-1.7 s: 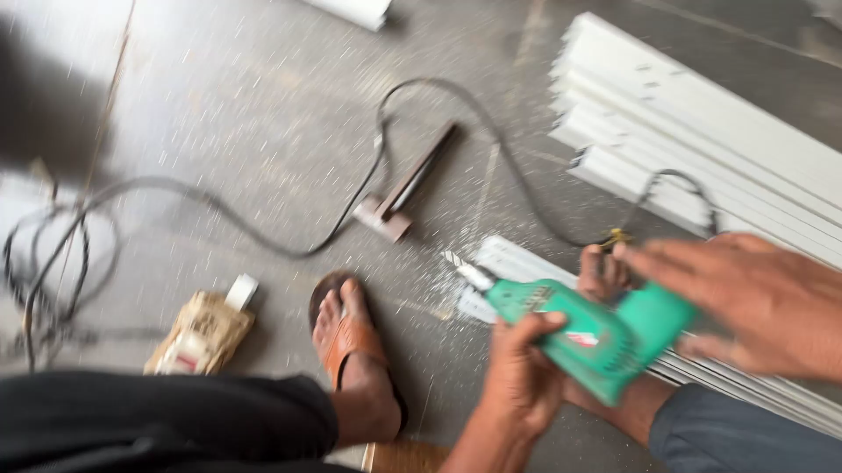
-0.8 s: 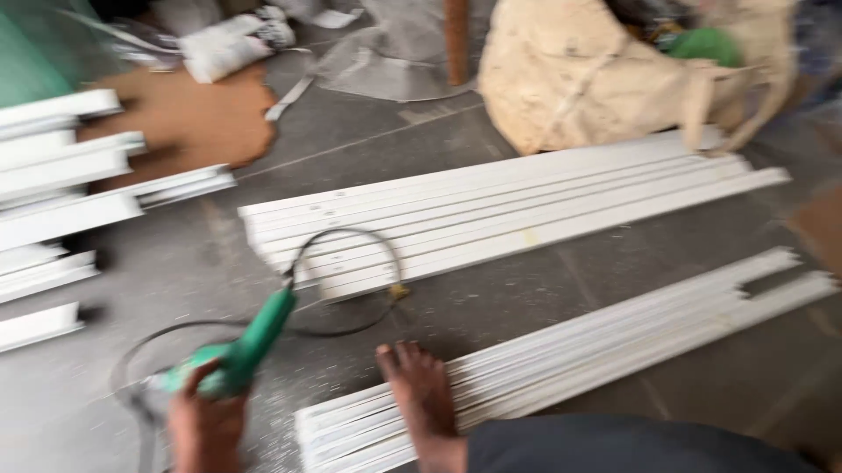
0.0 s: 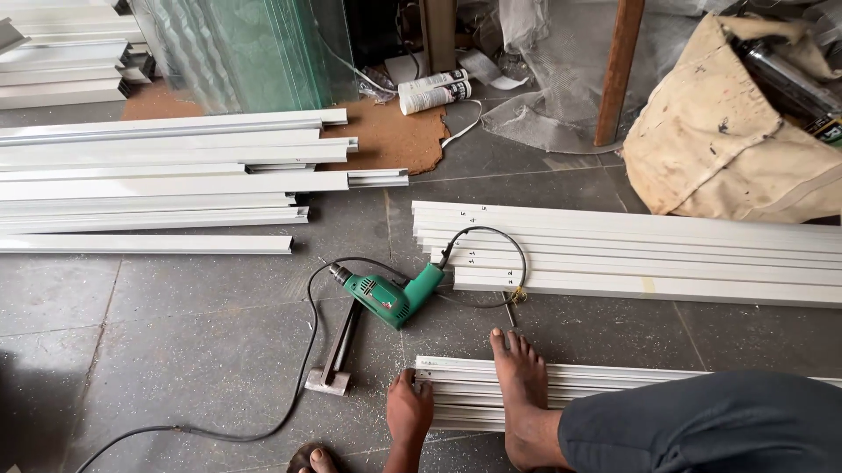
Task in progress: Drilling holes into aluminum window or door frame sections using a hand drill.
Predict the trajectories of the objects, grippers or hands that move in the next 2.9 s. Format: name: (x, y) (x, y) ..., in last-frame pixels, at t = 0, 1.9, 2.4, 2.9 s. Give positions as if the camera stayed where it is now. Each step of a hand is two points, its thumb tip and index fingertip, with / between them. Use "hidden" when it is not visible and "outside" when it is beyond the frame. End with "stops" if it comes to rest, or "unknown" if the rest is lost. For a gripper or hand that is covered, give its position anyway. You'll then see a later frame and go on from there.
bundle of white aluminum channels: (618, 389) (503, 372) (662, 377) (698, 409)
left hand: (427, 382)/(411, 370) (464, 375)/(504, 357) (481, 428)/(477, 348) (377, 374)/(361, 349)

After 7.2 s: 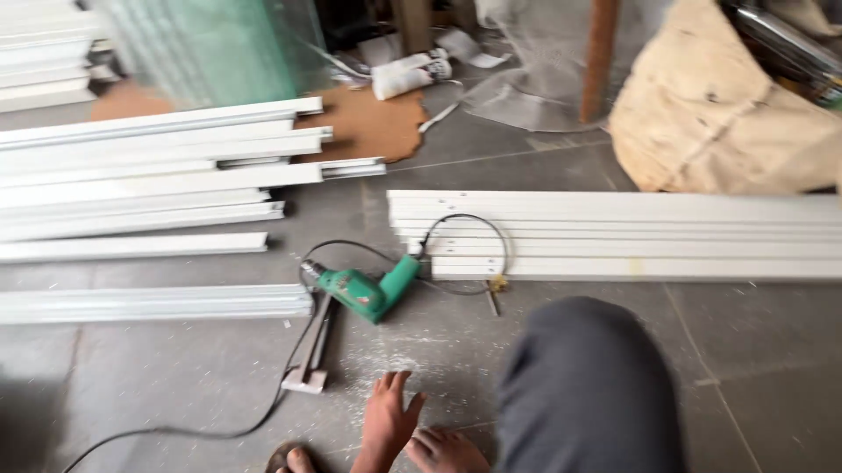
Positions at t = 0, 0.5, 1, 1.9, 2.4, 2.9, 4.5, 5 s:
green corded electric drill: (362, 294) (362, 294) (344, 289) (334, 286) stops
bundle of numbered white aluminum sections: (641, 258) (641, 258) (641, 258) (583, 269) (570, 286) (512, 351) (416, 388) (378, 370)
left hand: (421, 394)/(407, 373) (418, 345)/(421, 332) (416, 299)/(393, 277) (407, 335)/(387, 321) (394, 334)/(384, 326) (354, 344)/(354, 343) (302, 371)/(339, 363) (364, 374)/(357, 372)
right hand: (415, 459)/(413, 438) (520, 418)/(530, 384) (417, 285)/(417, 268) (513, 292)/(524, 241) (551, 309)/(561, 266) (518, 365)/(522, 327) (247, 379)/(326, 352) unknown

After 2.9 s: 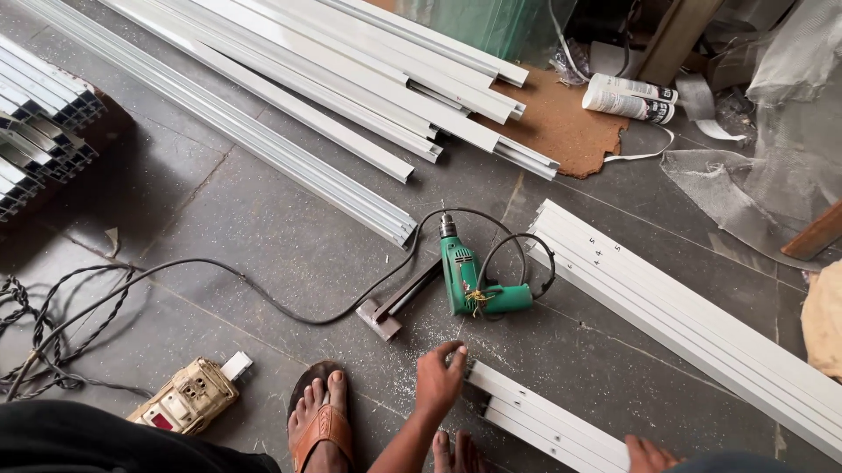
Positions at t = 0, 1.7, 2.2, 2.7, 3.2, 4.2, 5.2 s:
green corded electric drill: (463, 277) (463, 277) (463, 277) (463, 277) (463, 277) (482, 274) (534, 407)
bundle of numbered white aluminum sections: (605, 453) (523, 450) (460, 374) (511, 406) (578, 447) (476, 386) (476, 386)
left hand: (465, 347)/(461, 342) (407, 339)/(435, 349) (448, 371)/(440, 362) (440, 368)/(437, 341) (476, 395)/(458, 342) (364, 374)/(346, 372) (495, 361)/(531, 374)
right hand: (596, 465)/(620, 429) (413, 368)/(478, 377) unknown

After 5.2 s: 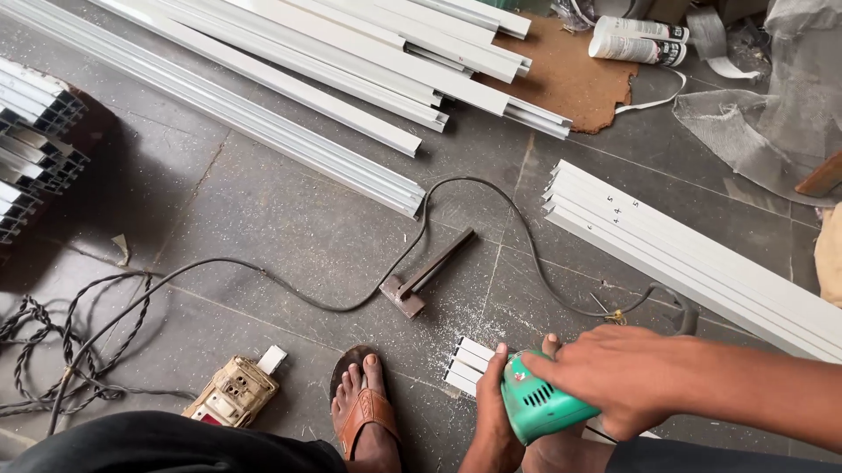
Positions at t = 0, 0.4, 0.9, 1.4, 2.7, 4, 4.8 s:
green corded electric drill: (539, 397) (544, 401) (546, 404) (548, 402) (554, 408) (557, 392) (555, 384)
left hand: (495, 345)/(533, 355) (506, 358)/(530, 364) (508, 361)/(533, 366) (509, 361)/(530, 367) (512, 365)/(540, 368) (519, 359)/(529, 349) (514, 350)/(518, 357)
right hand: (615, 409)/(530, 348) (617, 414)/(532, 358) (623, 419)/(535, 362) (612, 421)/(537, 360) (599, 456)/(541, 360) (604, 432)/(566, 356) (605, 417)/(572, 348)

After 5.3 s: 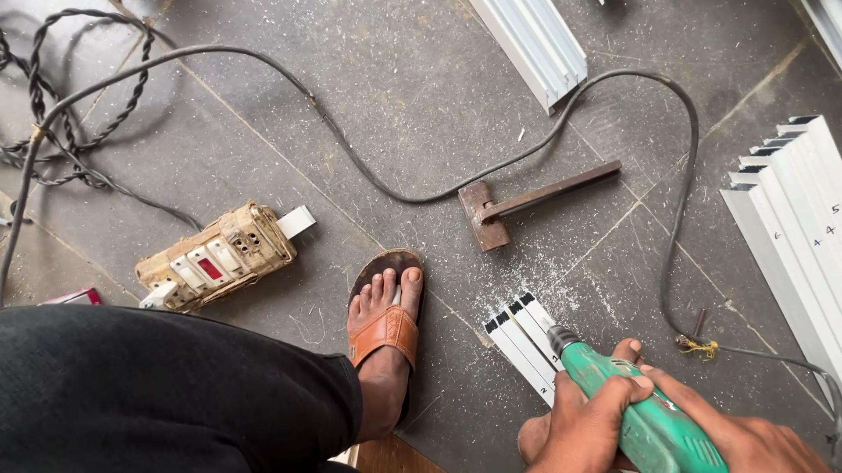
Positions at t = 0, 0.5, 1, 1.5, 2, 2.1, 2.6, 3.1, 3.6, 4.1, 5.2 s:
right hand: (680, 457)/(668, 369) (681, 460)/(665, 367) (675, 466)/(665, 367) (684, 466)/(668, 366) (683, 469)/(668, 366) (683, 471)/(668, 365) outside/(667, 367) outside/(667, 367) outside/(666, 368) stops

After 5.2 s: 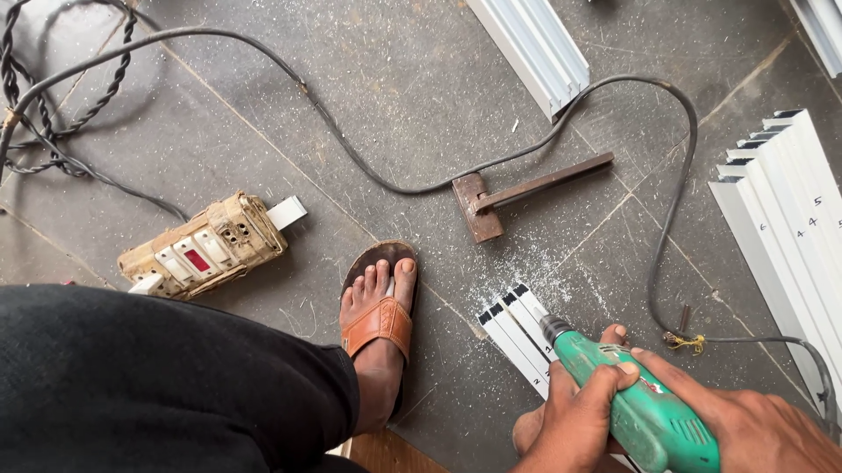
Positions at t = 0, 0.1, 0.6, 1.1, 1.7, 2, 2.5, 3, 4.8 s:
green corded electric drill: (635, 401) (635, 401) (620, 384) (627, 392) (717, 377) (696, 370) (635, 378) (606, 379) (613, 377)
left hand: (623, 369)/(590, 354) (625, 368)/(592, 351) (612, 361)/(592, 343) (600, 361)/(585, 361) (537, 344)/(541, 267) (560, 392)/(588, 323) (538, 309)/(515, 277) (619, 339)/(607, 327) (611, 339)/(586, 342)
right hand: (664, 461)/(646, 346) (664, 462)/(647, 344) (664, 438)/(627, 336) (697, 447)/(644, 340) (756, 439)/(747, 326) (756, 441)/(720, 328) (727, 449)/(674, 340) (640, 412)/(628, 337) unknown

